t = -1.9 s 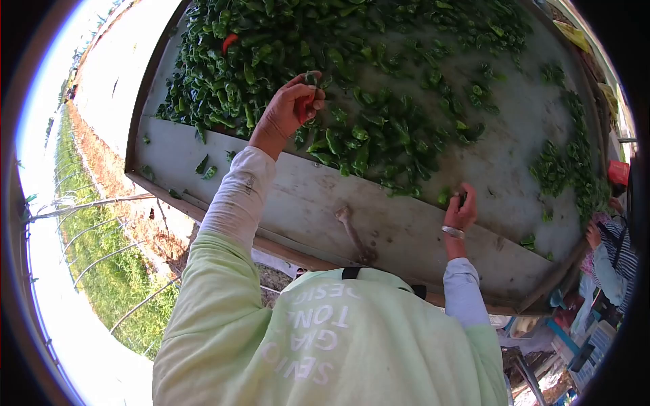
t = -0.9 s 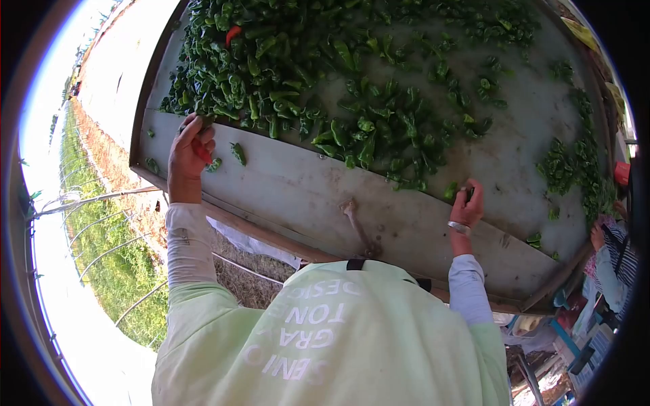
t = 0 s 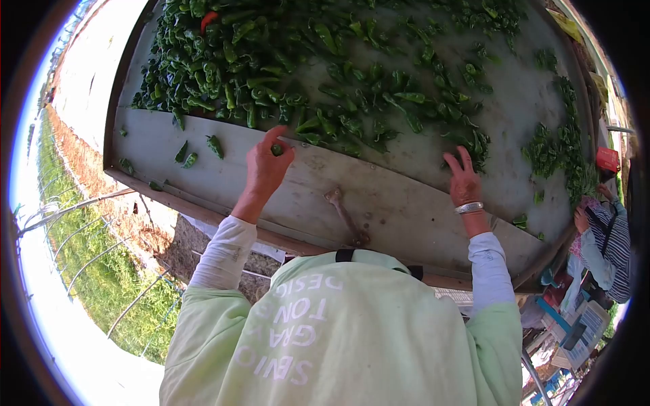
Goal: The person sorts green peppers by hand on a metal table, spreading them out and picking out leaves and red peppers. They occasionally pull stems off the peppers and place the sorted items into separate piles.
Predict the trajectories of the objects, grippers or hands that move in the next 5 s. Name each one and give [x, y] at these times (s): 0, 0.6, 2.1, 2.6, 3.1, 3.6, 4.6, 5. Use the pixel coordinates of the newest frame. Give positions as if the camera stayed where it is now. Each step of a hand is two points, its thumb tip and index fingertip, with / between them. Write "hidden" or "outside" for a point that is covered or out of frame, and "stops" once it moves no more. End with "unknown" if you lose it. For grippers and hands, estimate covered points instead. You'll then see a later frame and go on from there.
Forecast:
handful of green pepper scraps: hidden hidden [447, 163] [438, 171] [413, 178] [494, 300] hidden hidden
left hand: [292, 151]/[288, 132] [305, 131]/[303, 110] [378, 155]/[381, 138] [405, 174]/[407, 162] [416, 157]/[418, 155] [423, 173]/[433, 179] [513, 148]/[526, 112] [529, 114]/[532, 79]
right hand: [456, 176]/[446, 157] [382, 162]/[365, 146] [452, 161]/[446, 147] [443, 166]/[440, 161] [398, 176]/[406, 158] [498, 301]/[500, 288] [473, 244]/[493, 241] [476, 243]/[494, 240]

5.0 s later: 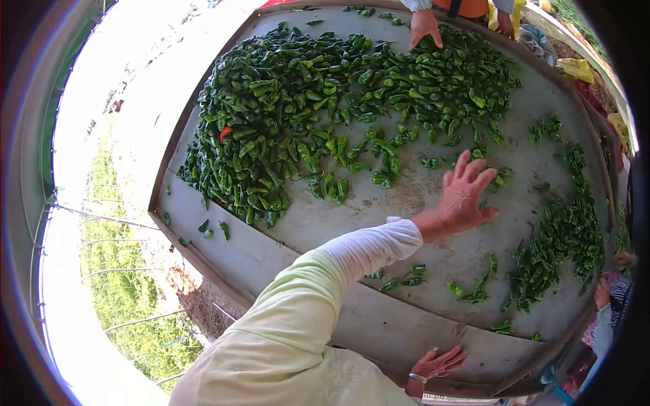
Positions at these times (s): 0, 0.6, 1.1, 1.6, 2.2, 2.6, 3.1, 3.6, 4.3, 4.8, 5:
small red pepper: hidden hidden hidden hidden hidden [431, 190] hidden hidden [419, 291] [413, 331] [409, 305]
dark green leaf: hidden hidden hidden hidden hidden hidden hidden hidden [419, 273] [435, 348] hidden
heap of green peppers: [259, 137] [261, 147] [357, 148] [395, 188] [411, 181] [431, 204] stops
left hand: [489, 214]/[492, 171] [239, 171]/[230, 166] [353, 161]/[334, 147] [345, 257]/[326, 215] [404, 242]/[399, 205] [393, 278]/[403, 252] [430, 198]/[439, 187] [415, 231]/[422, 221] [411, 292]/[419, 283] [406, 330]/[410, 326] [404, 306]/[407, 299]
right hand: [439, 348]/[461, 347] [439, 349]/[460, 346] [438, 349]/[461, 348] [439, 356]/[462, 345] [452, 333]/[471, 319] [453, 331]/[473, 318] [453, 330]/[472, 318] [452, 329]/[472, 317] [457, 324]/[478, 313] [443, 346]/[442, 342] outside

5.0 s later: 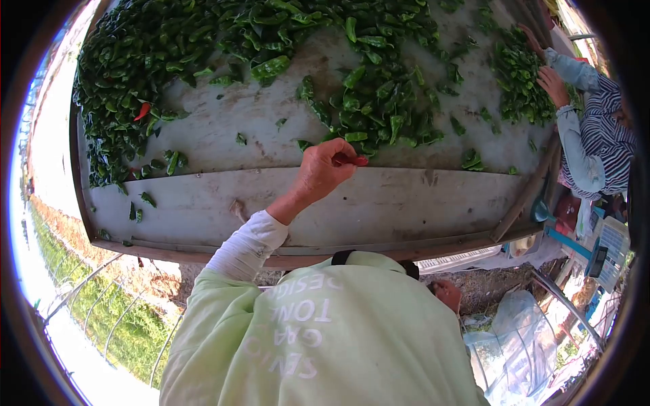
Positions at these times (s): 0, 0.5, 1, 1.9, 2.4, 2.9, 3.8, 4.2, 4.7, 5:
small red pepper: [356, 160] [360, 178] [390, 206] [434, 157] [451, 135] hidden hidden hidden hidden hidden
small green leaf scrap: [241, 138] [241, 138] [241, 138] [236, 161] hidden hidden hidden hidden hidden hidden
left hand: [352, 167]/[353, 158] [354, 172]/[361, 178] [231, 144]/[221, 135] [229, 165]/[231, 161] [175, 215]/[158, 206] [276, 96]/[248, 81] stops
right hand: [434, 285]/[433, 282] [425, 217]/[429, 199] [407, 192]/[397, 194] [340, 138]/[338, 128] [460, 117]/[454, 114] [399, 77]/[403, 76] [434, 234]/[435, 234] [392, 316]/[393, 314] [496, 225]/[508, 218] [406, 133]/[406, 106]

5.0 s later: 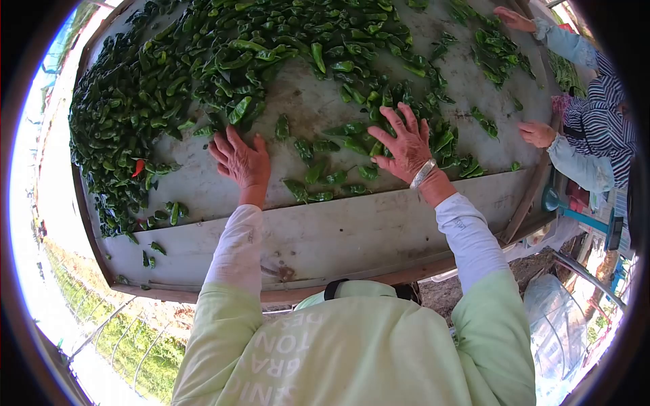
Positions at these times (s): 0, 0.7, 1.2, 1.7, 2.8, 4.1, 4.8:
right hand: [391, 156]/[386, 128] [375, 115]/[375, 108] [369, 105]/[370, 103] [345, 95]/[332, 88] [393, 66]/[395, 50] [343, 95]/[322, 81] [290, 19]/[279, 11]

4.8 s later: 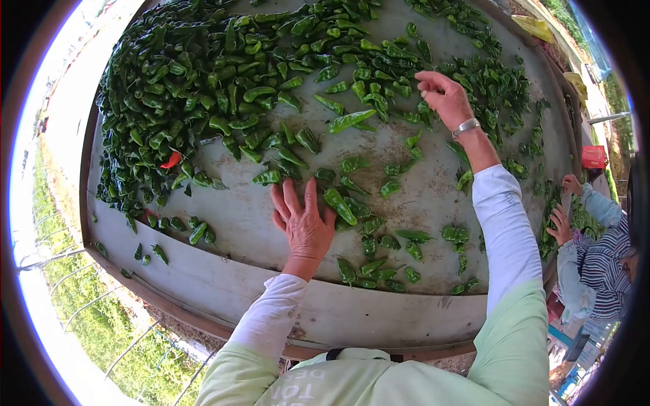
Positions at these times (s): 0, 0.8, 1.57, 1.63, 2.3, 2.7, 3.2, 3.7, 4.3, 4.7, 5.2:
bunch of dark green peppers: hidden hidden hidden hidden hidden hidden hidden hidden [489, 276] [398, 330] [427, 344]
right hand: [420, 101]/[413, 84] [495, 207]/[485, 184] [474, 223]/[477, 198] [486, 226]/[492, 203] [515, 202]/[519, 197] [540, 230]/[540, 227] [526, 196]/[528, 194] [513, 206]/[519, 199] [491, 273]/[486, 270] [400, 339]/[394, 333] [434, 332]/[426, 327]

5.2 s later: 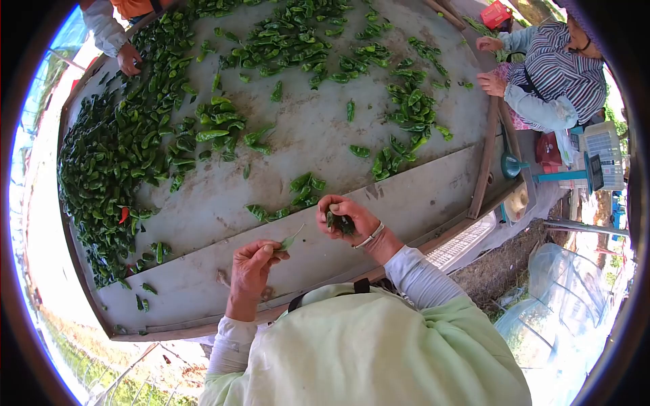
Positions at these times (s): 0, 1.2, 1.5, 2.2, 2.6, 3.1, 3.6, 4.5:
curved red pepper: [124, 214] [124, 214] [124, 214] [124, 214] [124, 214] [124, 214] [154, 196] [164, 187]
bunch of dark green peppers: [340, 222] [436, 123] [490, 242] hidden hidden hidden hidden hidden
left hand: [266, 251]/[275, 250] [239, 309]/[236, 298] [233, 299]/[232, 290] [241, 307]/[237, 296] [228, 291]/[221, 280] [114, 254]/[107, 268] [132, 161]/[121, 168] [215, 165]/[203, 148]
right hand: [334, 206]/[324, 207] [436, 120]/[434, 115] [490, 233]/[490, 229] [391, 111]/[391, 104] [387, 108]/[386, 99] [336, 187]/[334, 179] [334, 184]/[332, 174] [334, 184]/[330, 174]

